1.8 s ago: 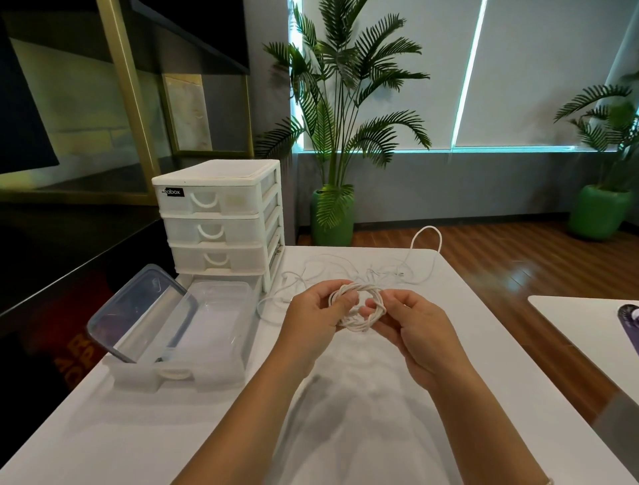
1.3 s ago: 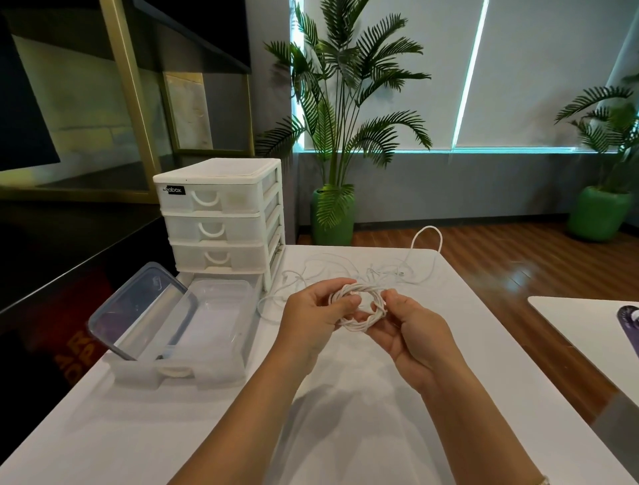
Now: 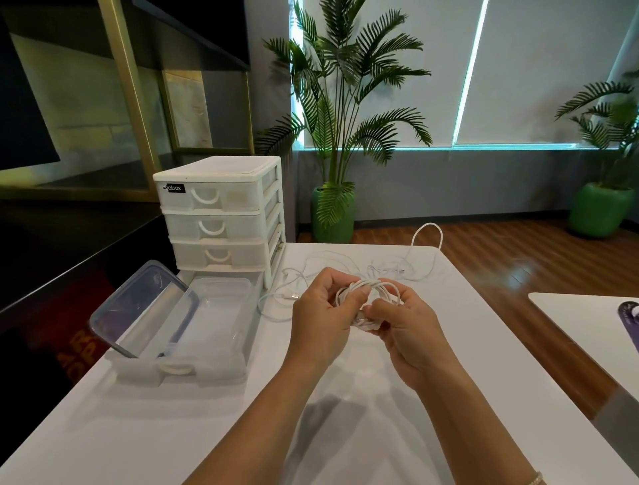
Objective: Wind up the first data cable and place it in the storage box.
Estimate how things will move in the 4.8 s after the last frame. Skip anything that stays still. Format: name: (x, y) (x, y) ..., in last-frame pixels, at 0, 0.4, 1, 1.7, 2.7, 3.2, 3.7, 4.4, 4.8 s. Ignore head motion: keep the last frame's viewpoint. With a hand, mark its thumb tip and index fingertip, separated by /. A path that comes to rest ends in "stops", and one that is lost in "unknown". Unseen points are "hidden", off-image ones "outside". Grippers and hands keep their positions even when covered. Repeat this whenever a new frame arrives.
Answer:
white data cable: (367, 302) (367, 302) (345, 291) (348, 284) (357, 289) stops
left hand: (364, 277)/(359, 275) (366, 281)/(359, 284) (334, 276)/(327, 276) (369, 300)/(362, 293) (362, 284)/(350, 262) (364, 286)/(354, 278) (362, 291)/(358, 283) (363, 288)/(372, 277) (365, 287)/(371, 278)
right hand: (360, 306)/(368, 280) (360, 320)/(361, 290) (352, 324)/(347, 314) (366, 297)/(365, 289) (370, 295)/(376, 280) (367, 292)/(385, 267) (368, 292)/(379, 268) (368, 293)/(368, 286) (367, 291)/(375, 273)

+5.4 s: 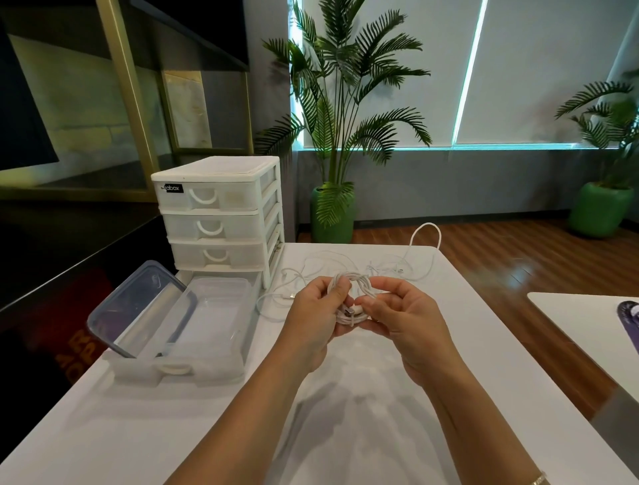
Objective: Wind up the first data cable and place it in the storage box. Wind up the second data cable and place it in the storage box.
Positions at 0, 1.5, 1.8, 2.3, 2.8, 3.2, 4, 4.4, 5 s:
white data cable: (351, 298) (265, 272) (209, 288) (225, 306) (213, 311) stops
thick white USB cable: (399, 269) (399, 269) (399, 269) (399, 269) (349, 281) (349, 280) (387, 224) (405, 203) (368, 227)
thin white data cable: hidden hidden hidden hidden hidden hidden (419, 329) (436, 352) (444, 372)
left hand: (344, 274)/(355, 278) (278, 265)/(265, 255) (201, 275)/(211, 279) (220, 295)/(231, 294) (308, 308)/(305, 297) (299, 288)/(304, 278) (356, 203)/(358, 200) (374, 199)/(380, 203) (308, 151)/(329, 158)
right hand: (358, 297)/(361, 282) (347, 304)/(353, 286) (350, 301)/(352, 287) (366, 294)/(365, 283) (384, 296)/(384, 285) (384, 299)/(384, 289) (386, 255)/(397, 240) (400, 212)/(384, 212) (384, 293)/(388, 303)

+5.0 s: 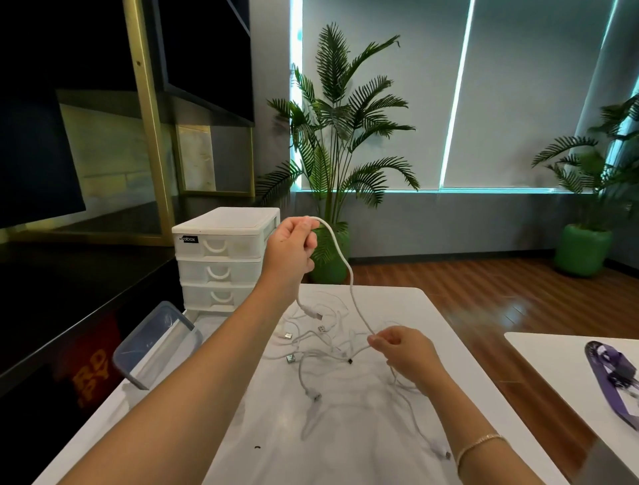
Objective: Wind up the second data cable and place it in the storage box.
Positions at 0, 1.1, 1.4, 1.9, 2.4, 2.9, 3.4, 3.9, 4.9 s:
thick white USB cable: (350, 280) (336, 318) (365, 279) (364, 313) (348, 323) (340, 341) (368, 344) (418, 363) (380, 343)
left hand: (304, 219)/(320, 225) (248, 210)/(266, 211) (337, 261)/(338, 264) (385, 301)/(361, 259) (357, 267)/(339, 291) (350, 280)/(338, 303) (364, 309)/(371, 319) (386, 305)/(394, 305) (333, 373)/(334, 385)
right hand: (368, 334)/(372, 342) (399, 297)/(398, 311) (395, 259)/(389, 270) (381, 294)/(376, 286) (393, 378)/(410, 374) (392, 367)/(388, 370) (364, 294)/(356, 300) (384, 282)/(369, 304) (380, 319)/(382, 326)

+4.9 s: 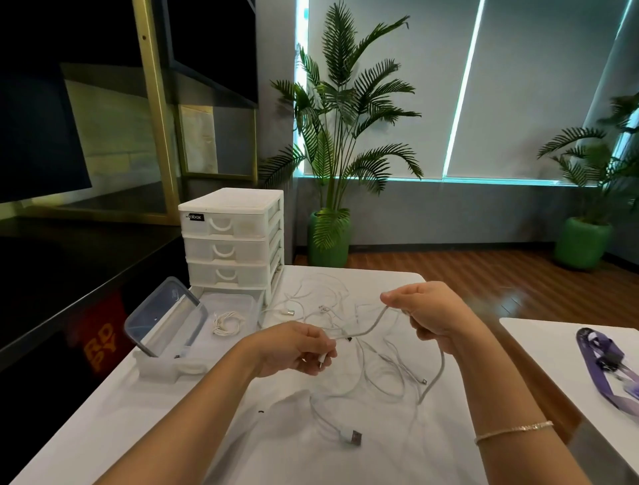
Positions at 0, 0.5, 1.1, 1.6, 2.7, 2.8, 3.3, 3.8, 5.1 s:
thick white USB cable: (379, 318) (378, 320) (384, 324) (376, 318) (369, 377) (372, 384) (383, 366) (352, 329) (316, 318)
left hand: (334, 346)/(335, 357) (337, 369)/(357, 349) (295, 336)/(295, 349) (330, 276)/(347, 294) (323, 275)/(337, 274) (330, 276)/(341, 278) (354, 297)/(359, 315) (339, 307)/(353, 321) (313, 274)/(328, 285)
right hand: (380, 296)/(382, 304) (374, 300)/(376, 309) (408, 289)/(403, 301) (386, 323)/(386, 315) (337, 337)/(338, 353) (336, 344)/(336, 358) (338, 328)/(340, 339) (360, 291)/(367, 306) (314, 329)/(330, 357)

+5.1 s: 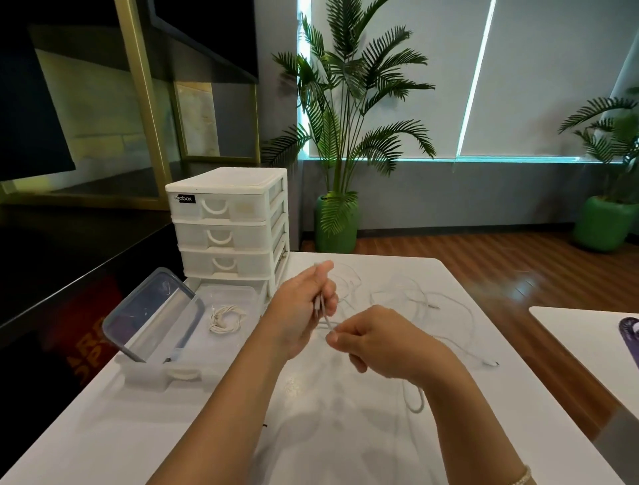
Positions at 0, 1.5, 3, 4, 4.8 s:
thick white USB cable: (327, 315) (350, 315) (325, 289) (343, 305) (353, 299)
left hand: (322, 263)/(341, 275) (330, 274)/(327, 307) (290, 259)/(322, 252) (336, 277)/(336, 319) (346, 269)/(373, 313)
right hand: (325, 329)/(345, 363) (351, 285)/(338, 293) (339, 289)/(334, 271) (342, 294)/(347, 300) (371, 274)/(359, 296)

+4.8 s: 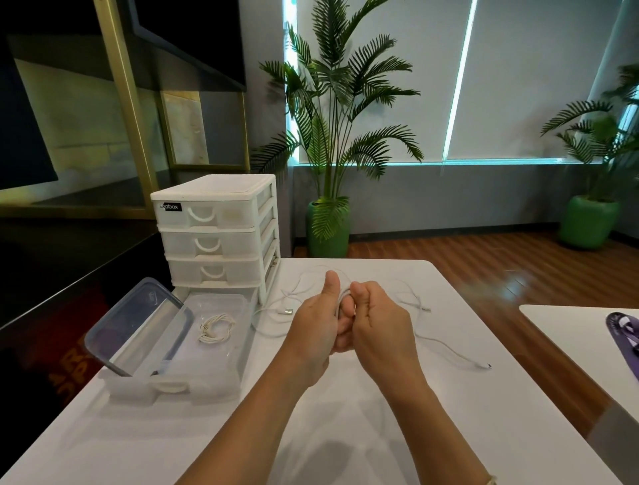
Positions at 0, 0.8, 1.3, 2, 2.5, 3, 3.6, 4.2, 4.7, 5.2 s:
thick white USB cable: (342, 303) (344, 299) (319, 296) (318, 319) (344, 319) (347, 319) (344, 315) (346, 316) (344, 308) (315, 293)
left hand: (335, 273)/(364, 316) (321, 269)/(335, 298) (284, 265)/(319, 258) (318, 270)/(330, 296) (337, 293)/(341, 334) (330, 276)/(331, 319) (324, 283)/(326, 312) (330, 279)/(356, 305) (320, 277)/(328, 295) (283, 265)/(313, 258)
right hand: (360, 277)/(348, 300) (351, 280)/(352, 314) (340, 289)/(332, 302) (315, 321)/(320, 317) (340, 306)/(337, 307) (355, 282)/(339, 290) (349, 290)/(334, 283) (361, 284)/(347, 288) (356, 283)/(338, 287) (322, 315)/(318, 302)

